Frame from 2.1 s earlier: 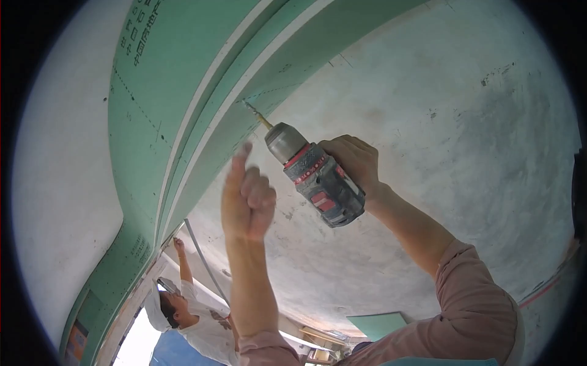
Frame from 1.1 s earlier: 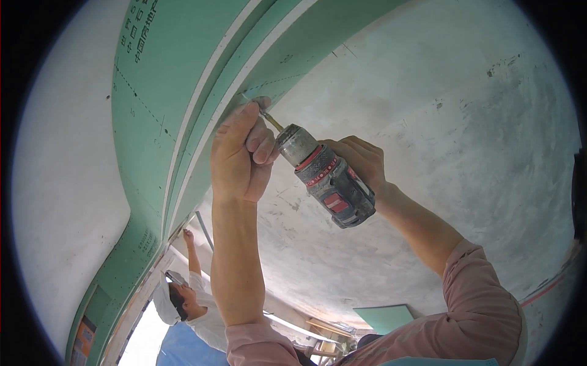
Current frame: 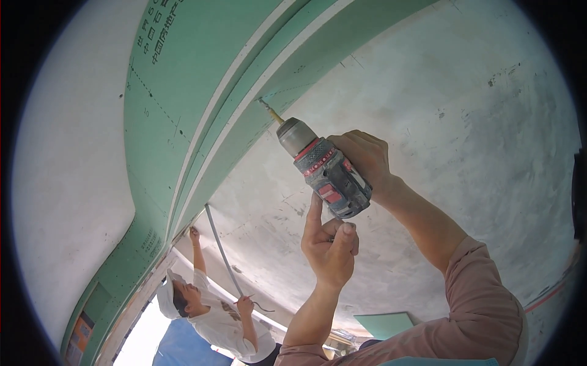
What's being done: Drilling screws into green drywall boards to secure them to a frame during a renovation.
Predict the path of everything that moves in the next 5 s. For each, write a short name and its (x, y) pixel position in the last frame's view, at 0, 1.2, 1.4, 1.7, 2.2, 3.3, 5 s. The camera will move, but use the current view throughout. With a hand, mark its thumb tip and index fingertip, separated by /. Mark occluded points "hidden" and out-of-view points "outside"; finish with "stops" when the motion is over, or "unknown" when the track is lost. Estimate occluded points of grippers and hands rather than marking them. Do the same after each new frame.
grey and red cordless drill: (327, 171) (397, 268) (414, 287) (424, 281) (418, 275) (416, 222) (421, 85)
handful of black screws: hidden (372, 301) (377, 306) (387, 290) (383, 279) hidden (352, 299)
black drywall screw: hidden hidden hidden (392, 281) (385, 274) (369, 187) (387, 30)
left hand: (349, 226)/(319, 192) (370, 290)/(374, 287) (375, 292)/(379, 295) (387, 281)/(391, 278) (381, 271)/(383, 270) (363, 237)/(373, 239) (351, 290)/(354, 288)
right hand: (327, 166)/(329, 146) (397, 282)/(394, 267) (412, 304)/(410, 292) (419, 300)/(420, 292) (414, 293)/(414, 287) (399, 241)/(400, 232) (399, 90)/(397, 91)

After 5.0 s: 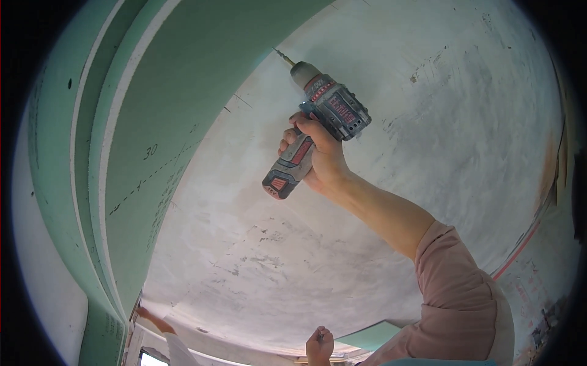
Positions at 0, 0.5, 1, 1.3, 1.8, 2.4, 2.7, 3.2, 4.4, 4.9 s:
grey and red cordless drill: (327, 107) (324, 101) (329, 246) (326, 299) (324, 295) (269, 197) (262, 190) (254, 192) (348, 305) (367, 304)
handful of black screws: (320, 338) (324, 340) (295, 326) (289, 314) (285, 313) (303, 351) outside outside (315, 351) (322, 320)
black drywall screw: hidden hidden hidden hidden (277, 300) (216, 152) (210, 142) (206, 143) hidden hidden
left hand: (316, 330)/(318, 327) (318, 331)/(320, 329) (280, 308)/(284, 309) (275, 299)/(280, 301) (270, 299)/(276, 299) (292, 341)/(297, 336) (299, 360)/(301, 357) (297, 357)/(300, 354) (310, 340)/(311, 338) (316, 305)/(318, 306)
right hand: (300, 121)/(298, 123) (294, 113)/(290, 113) (317, 272)/(313, 265) (327, 321)/(326, 313) (325, 315)/(321, 306) (256, 216)/(247, 214) (245, 206)/(237, 203) (235, 207)/(230, 206) (345, 325)/(341, 319) (366, 322)/(364, 316)

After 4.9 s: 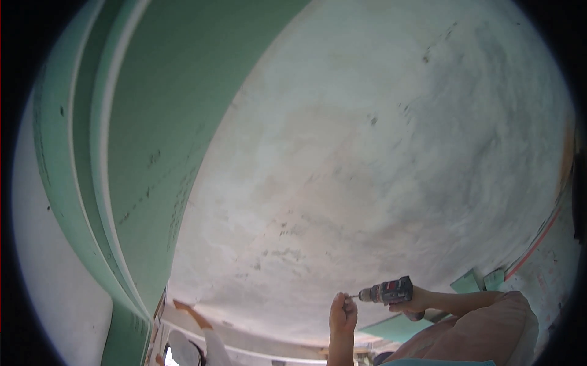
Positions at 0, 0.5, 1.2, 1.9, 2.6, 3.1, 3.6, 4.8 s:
grey and red cordless drill: (390, 292) (379, 283) (309, 172) (296, 166) (296, 157) (307, 156) (355, 286) (241, 261)
handful of black screws: (346, 309) (340, 286) (352, 338) (349, 336) (351, 327) hidden hidden hidden
black drywall screw: (347, 296) (340, 273) (214, 103) (210, 99) (211, 95) hidden hidden hidden
black drywall screw: hidden hidden hidden hidden hidden hidden (290, 289) (180, 216)
left hand: (340, 294)/(341, 295) (332, 268)/(335, 269) (349, 330)/(350, 326) (341, 328)/(345, 325) (346, 318)/(349, 316) (329, 318)/(333, 326) (277, 286)/(287, 291) (246, 283)/(255, 272)
right hand: (389, 311)/(387, 304) (384, 293)/(380, 278) (275, 204)/(268, 191) (262, 194)/(261, 185) (260, 187)/(259, 174) (271, 189)/(268, 173) (351, 309)/(349, 302) (257, 241)/(232, 242)

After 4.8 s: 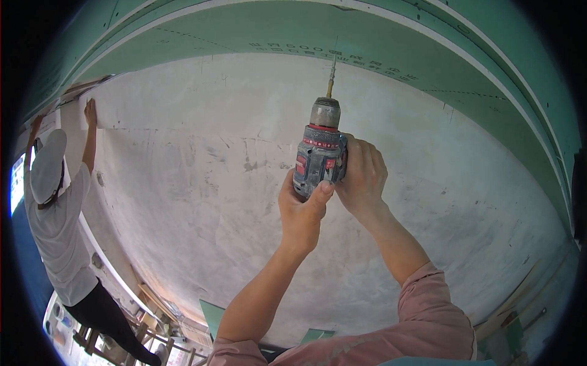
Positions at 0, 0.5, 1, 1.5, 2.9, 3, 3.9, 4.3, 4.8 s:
grey and red cordless drill: (320, 154) (323, 143) (324, 134) (324, 121) (312, 334) (299, 335) (309, 328) (283, 245) (239, 138)
black drywall screw: (335, 58) (337, 53) (337, 46) (336, 43) hidden hidden hidden hidden hidden
black drywall screw: hidden hidden hidden hidden hidden hidden (283, 299) (280, 171) (247, 73)
left hand: (329, 180)/(318, 177) (335, 162)/(324, 166) (335, 150)/(326, 159) (329, 142)/(322, 149) (253, 312)/(252, 314) (251, 305)/(252, 309) (284, 294)/(282, 300) (258, 241)/(274, 254) (223, 145)/(238, 150)
right hand: (340, 157)/(344, 135) (340, 150)/(346, 129) (340, 136)/(350, 129) (349, 132)/(353, 112) (301, 350)/(301, 344) (286, 349)/(288, 342) (300, 343)/(301, 333) (290, 245)/(298, 229) (269, 157)/(263, 127)

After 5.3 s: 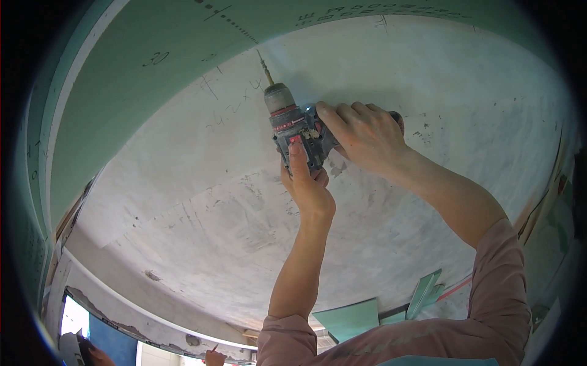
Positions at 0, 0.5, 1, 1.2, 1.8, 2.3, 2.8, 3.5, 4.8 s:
grey and red cordless drill: (299, 134) (301, 126) (296, 118) (296, 114) (359, 234) (396, 296) (398, 298) (394, 300) (289, 233)
black drywall screw: (259, 54) (262, 47) (262, 44) (262, 42) hidden hidden hidden hidden hidden
black drywall screw: hidden hidden hidden hidden hidden (357, 286) (358, 293) (352, 297) (228, 169)
left hand: (292, 144)/(303, 142) (296, 137)/(304, 133) (287, 125)/(304, 126) (283, 121)/(305, 124) (331, 256)/(333, 251) (353, 290)/(353, 287) (354, 292)/(358, 287) (348, 297)/(353, 293) (256, 233)/(284, 227)
right hand: (345, 137)/(328, 108) (348, 132)/(331, 101) (346, 124)/(334, 100) (346, 118)/(334, 93) (378, 248)/(373, 218) (404, 321)/(396, 308) (406, 324)/(395, 311) (403, 326)/(389, 313) (321, 228)/(295, 210)

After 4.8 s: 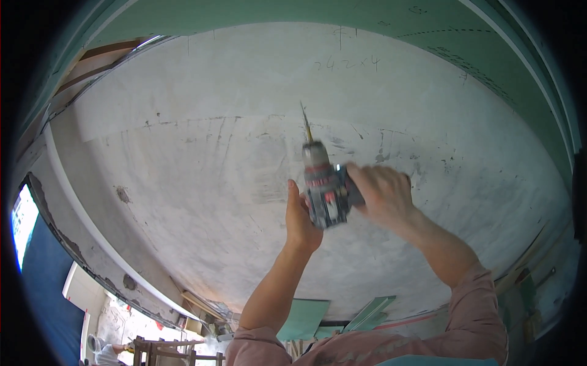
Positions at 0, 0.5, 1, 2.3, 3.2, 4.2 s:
grey and red cordless drill: (327, 190) (290, 99) (290, 90) (292, 90) (382, 287) (368, 294)
black drywall screw: (302, 106) (285, 26) (288, 20) hidden hidden hidden
black drywall screw: hidden hidden hidden hidden (342, 274) (341, 245)
left hand: (288, 180)/(319, 184) (282, 104)/(301, 116) (282, 95)/(297, 109) (270, 118)/(294, 127) (337, 269)/(343, 269) (336, 239)/(344, 245)
right hand: (357, 197)/(351, 168) (329, 119)/(324, 86) (329, 102)/(325, 82) (332, 113)/(328, 80) (384, 306)/(372, 291) (379, 301)/(375, 280)

